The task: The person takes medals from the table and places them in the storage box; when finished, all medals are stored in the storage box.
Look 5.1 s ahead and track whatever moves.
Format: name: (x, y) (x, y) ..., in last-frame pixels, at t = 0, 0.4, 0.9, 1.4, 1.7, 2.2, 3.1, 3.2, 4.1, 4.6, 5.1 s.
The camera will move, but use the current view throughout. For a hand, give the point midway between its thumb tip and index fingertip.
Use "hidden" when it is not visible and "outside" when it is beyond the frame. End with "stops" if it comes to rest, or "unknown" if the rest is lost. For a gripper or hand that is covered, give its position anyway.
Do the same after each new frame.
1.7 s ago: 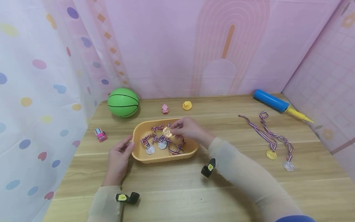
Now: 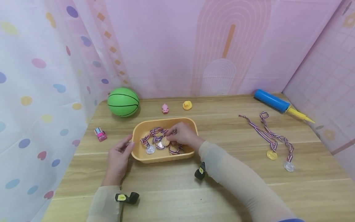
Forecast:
gold medal with striped ribbon: (272, 155) (272, 155) (272, 155) (272, 155) (272, 155) (272, 155) (272, 155) (272, 155) (271, 155) (262, 154) (247, 153)
right hand: (159, 138) (160, 139) (159, 139) (159, 134) (169, 129) (211, 130) (266, 144) (267, 146) (260, 152) (251, 150) (236, 148)

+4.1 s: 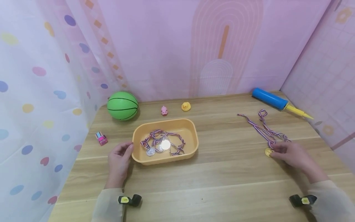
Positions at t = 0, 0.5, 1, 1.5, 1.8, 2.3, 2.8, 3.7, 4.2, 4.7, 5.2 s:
gold medal with striped ribbon: (270, 152) (261, 152) (246, 151) (235, 149) (236, 149) (235, 148) (236, 149) (237, 145) (237, 141) (236, 139) (232, 136)
right hand: (260, 150) (250, 149) (236, 147) (226, 145) (227, 147) (227, 148) (227, 148) (229, 144) (230, 141) (230, 139) (226, 135)

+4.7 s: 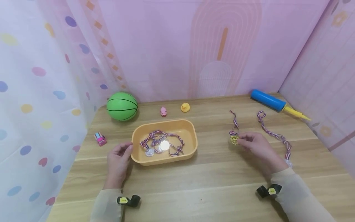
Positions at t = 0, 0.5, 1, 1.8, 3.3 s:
gold medal with striped ribbon: (235, 140) (230, 137) (223, 133) (208, 126) (174, 102)
right hand: (228, 139) (224, 136) (218, 133) (203, 125) (171, 103)

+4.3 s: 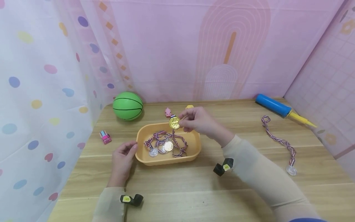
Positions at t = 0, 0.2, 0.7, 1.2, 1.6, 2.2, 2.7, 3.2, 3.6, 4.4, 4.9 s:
gold medal with striped ribbon: (175, 123) (175, 126) (174, 132) (170, 138) (168, 141) (168, 145) (168, 145) (168, 145) (170, 147) stops
right hand: (171, 123) (170, 126) (169, 131) (165, 136) (163, 139) (163, 144) (163, 145) (163, 144) (164, 144) (184, 131) (225, 132)

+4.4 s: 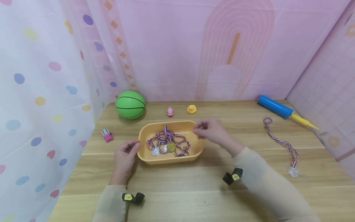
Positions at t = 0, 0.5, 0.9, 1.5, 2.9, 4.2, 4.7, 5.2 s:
silver medal with striped ribbon: (293, 172) (293, 172) (293, 172) (293, 172) (285, 165) (250, 148) stops
right hand: (186, 131) (228, 133) (257, 141) (281, 159) (271, 162) (238, 146) stops

